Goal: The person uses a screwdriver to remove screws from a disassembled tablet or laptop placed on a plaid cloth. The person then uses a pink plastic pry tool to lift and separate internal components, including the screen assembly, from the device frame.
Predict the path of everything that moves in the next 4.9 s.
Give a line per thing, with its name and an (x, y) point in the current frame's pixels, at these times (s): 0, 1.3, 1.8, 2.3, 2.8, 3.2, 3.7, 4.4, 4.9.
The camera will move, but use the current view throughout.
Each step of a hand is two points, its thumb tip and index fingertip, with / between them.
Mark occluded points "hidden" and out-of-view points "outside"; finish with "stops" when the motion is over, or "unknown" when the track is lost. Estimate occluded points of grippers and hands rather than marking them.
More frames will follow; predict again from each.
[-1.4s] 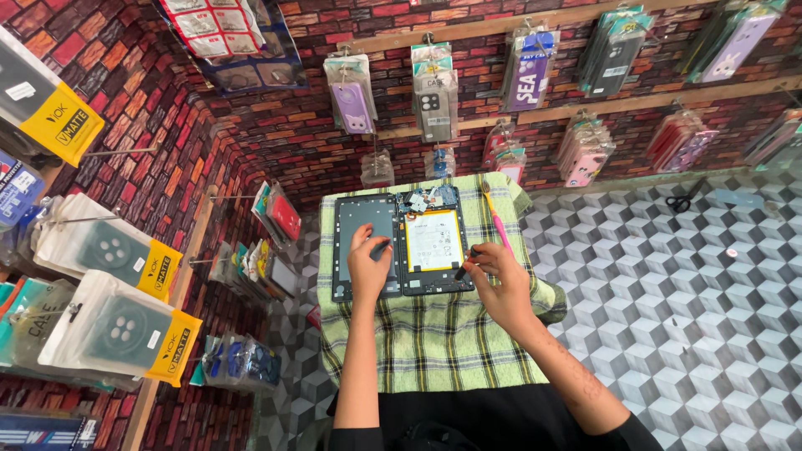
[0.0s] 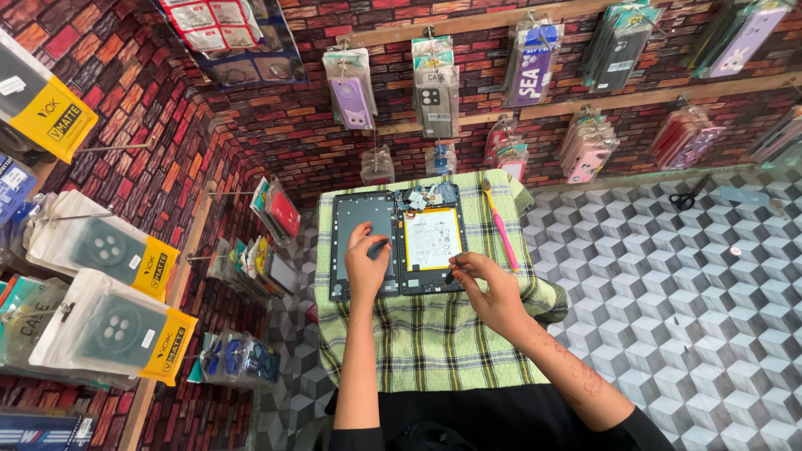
right hand: (458, 273)/(460, 257) (456, 280)/(457, 265) (444, 289)/(448, 273) (448, 287)/(454, 267) (451, 281)/(458, 256) (452, 281)/(457, 258) (456, 279)/(461, 255) (449, 287)/(458, 255) (450, 283)/(451, 261)

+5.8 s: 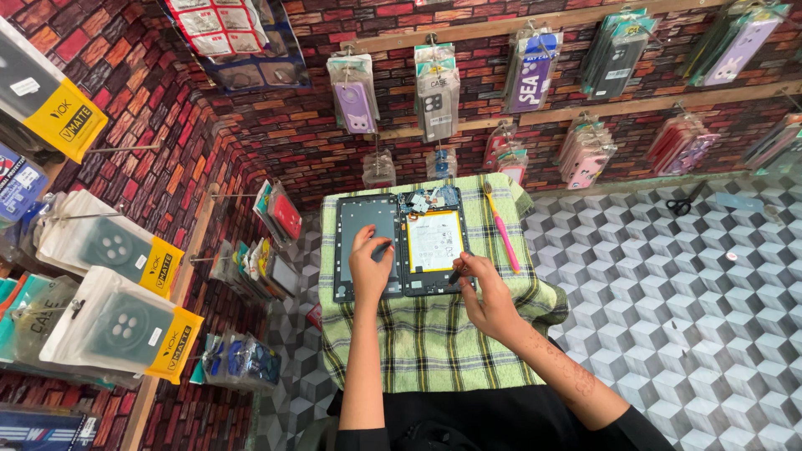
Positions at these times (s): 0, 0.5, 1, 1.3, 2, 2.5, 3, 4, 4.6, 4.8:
orange and black screwdriver: (457, 269) (455, 273) (455, 275) (455, 273) (456, 274) (456, 273) (455, 273) (434, 233) stops
right hand: (461, 281)/(464, 255) (455, 289)/(459, 266) (458, 289)/(462, 268) (458, 281)/(465, 263) (451, 289)/(462, 268) (452, 288)/(461, 265) (460, 285)/(465, 264) (421, 241)/(447, 229) stops

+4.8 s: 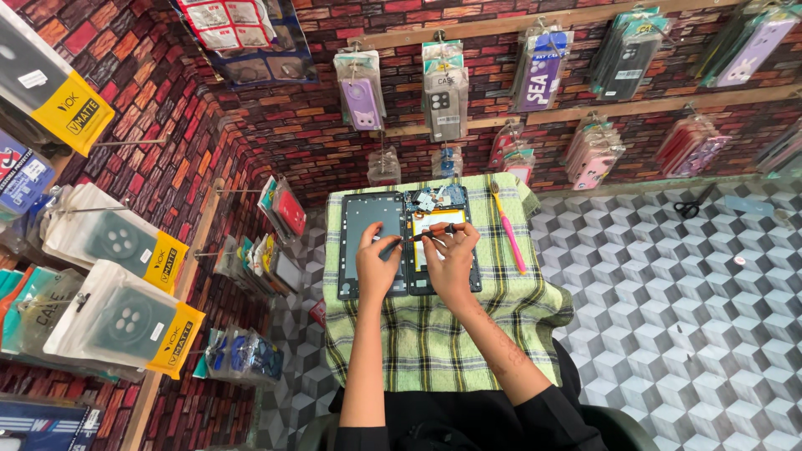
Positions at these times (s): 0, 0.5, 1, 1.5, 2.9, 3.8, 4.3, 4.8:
orange and black screwdriver: (437, 232) (439, 231) (441, 237) (438, 274) (424, 261) (419, 267) (420, 264) (424, 283)
right hand: (427, 239)/(452, 226) (431, 239)/(458, 227) (436, 243)/(460, 220) (436, 284)/(452, 264) (426, 274)/(432, 246) (416, 280)/(421, 256) (426, 271)/(423, 247) (424, 290)/(433, 279)

